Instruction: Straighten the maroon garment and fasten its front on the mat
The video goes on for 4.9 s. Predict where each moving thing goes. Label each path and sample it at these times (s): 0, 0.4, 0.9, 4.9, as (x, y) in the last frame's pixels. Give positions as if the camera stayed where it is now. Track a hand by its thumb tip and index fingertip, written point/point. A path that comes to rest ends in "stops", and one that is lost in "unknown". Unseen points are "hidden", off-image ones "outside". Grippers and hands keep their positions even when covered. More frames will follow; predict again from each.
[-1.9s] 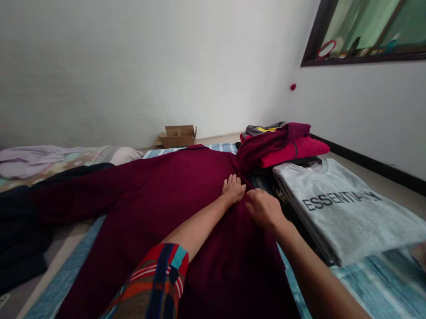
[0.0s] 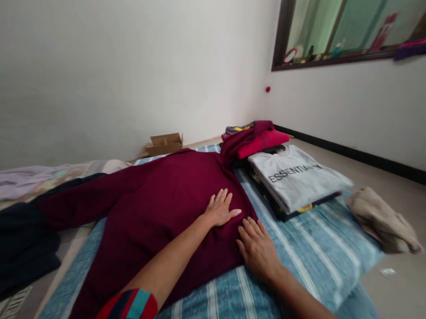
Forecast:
maroon sweatshirt: (166, 213) (177, 201) (173, 201) (165, 203)
right hand: (240, 240)/(237, 229) (234, 240)/(235, 224) (226, 250)/(232, 229) unknown

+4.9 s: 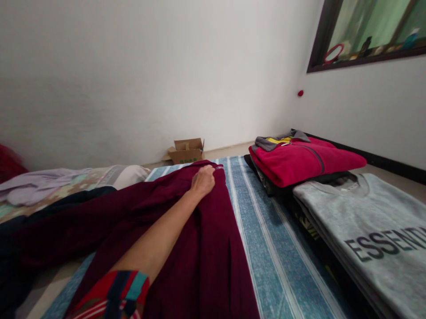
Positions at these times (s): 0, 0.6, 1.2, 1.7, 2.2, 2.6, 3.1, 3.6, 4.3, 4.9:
maroon sweatshirt: (174, 235) (176, 232) (168, 259) (153, 297) (143, 314) outside (149, 309) outside (157, 280) (152, 294)
left hand: (210, 177)/(215, 173) (226, 177)/(227, 175) (238, 223)/(235, 216) outside outside outside outside outside outside outside

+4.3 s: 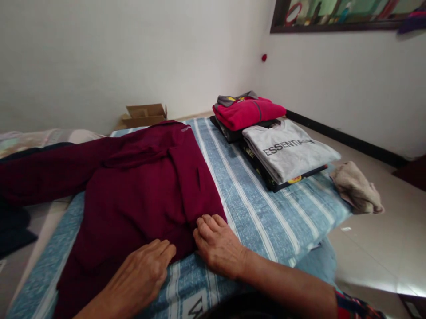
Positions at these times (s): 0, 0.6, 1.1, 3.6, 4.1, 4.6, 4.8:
maroon sweatshirt: (143, 186) (142, 187) (142, 189) (141, 189) (142, 193) stops
left hand: (159, 263)/(174, 259) (173, 254)/(195, 243) (174, 254)/(193, 248) (183, 158)/(176, 152) (202, 176)/(194, 169) (206, 183)/(199, 172) (207, 182)/(200, 171)
right hand: (197, 246)/(193, 233) (194, 239)/(199, 240) (193, 242)/(197, 244) (189, 245)/(180, 243) (191, 248)/(185, 249) (186, 253)/(186, 246) (188, 236)/(186, 226)

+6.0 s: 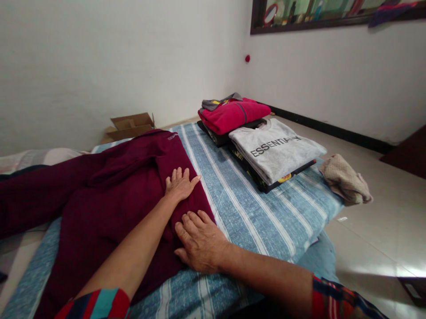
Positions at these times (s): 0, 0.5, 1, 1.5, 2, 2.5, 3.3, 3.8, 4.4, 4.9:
maroon sweatshirt: (121, 202) (120, 202) (121, 201) (123, 212) (128, 205) (132, 197) (132, 199) (127, 200) (129, 199) (133, 200)
left hand: (198, 175)/(186, 169) (196, 171)/(185, 167) (198, 175)/(186, 170) (197, 181)/(186, 174) (196, 185)/(186, 177) (141, 173)/(145, 174) (78, 154)/(79, 155) (10, 166)/(9, 157) (36, 178)/(30, 174) (146, 172)/(148, 173)
right hand: (174, 253)/(177, 224) (173, 253)/(178, 224) (173, 253)/(177, 224) (171, 261)/(172, 233) (167, 161)/(162, 164) (163, 161)/(159, 159) (162, 162)/(158, 160) (152, 166)/(156, 158) (150, 166)/(157, 159) (155, 163)/(157, 158)

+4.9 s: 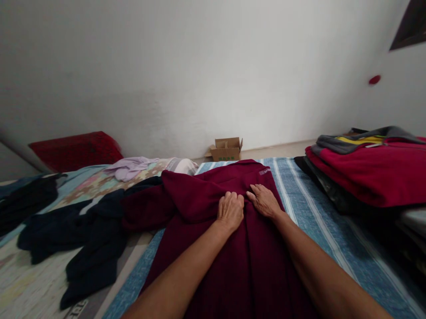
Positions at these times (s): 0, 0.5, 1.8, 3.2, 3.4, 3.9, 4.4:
left hand: (240, 204)/(240, 204) (233, 200)/(235, 201) (225, 203)/(228, 201) (246, 212)/(247, 214) (250, 217)/(248, 211) (242, 207)/(243, 208) (222, 201)/(220, 200)
right hand: (248, 193)/(250, 186) (248, 201)/(247, 189) (249, 203)/(247, 189) (245, 204)/(248, 189) (246, 204)/(248, 188) (247, 203)/(247, 188) (242, 205)/(245, 197)

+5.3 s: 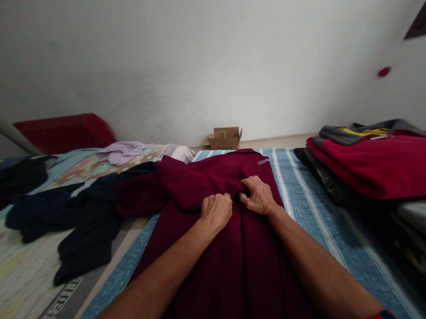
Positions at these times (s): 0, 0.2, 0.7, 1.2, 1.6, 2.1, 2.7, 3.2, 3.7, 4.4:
left hand: (230, 202)/(228, 203) (234, 198)/(233, 197) (235, 202)/(236, 202) (240, 198)/(238, 201) (237, 198)/(239, 196) (241, 193)/(242, 192) (236, 198)/(237, 193) (227, 187)/(230, 184) (230, 185)/(233, 185) (231, 185)/(232, 185)
right hand: (242, 194)/(241, 187) (243, 192)/(242, 187) (250, 184)/(249, 186) (253, 193)/(244, 189) (244, 191)/(243, 188) (244, 192)/(240, 193) (249, 191)/(244, 188) (243, 192)/(243, 190) (237, 201)/(237, 194) (246, 193)/(237, 192)

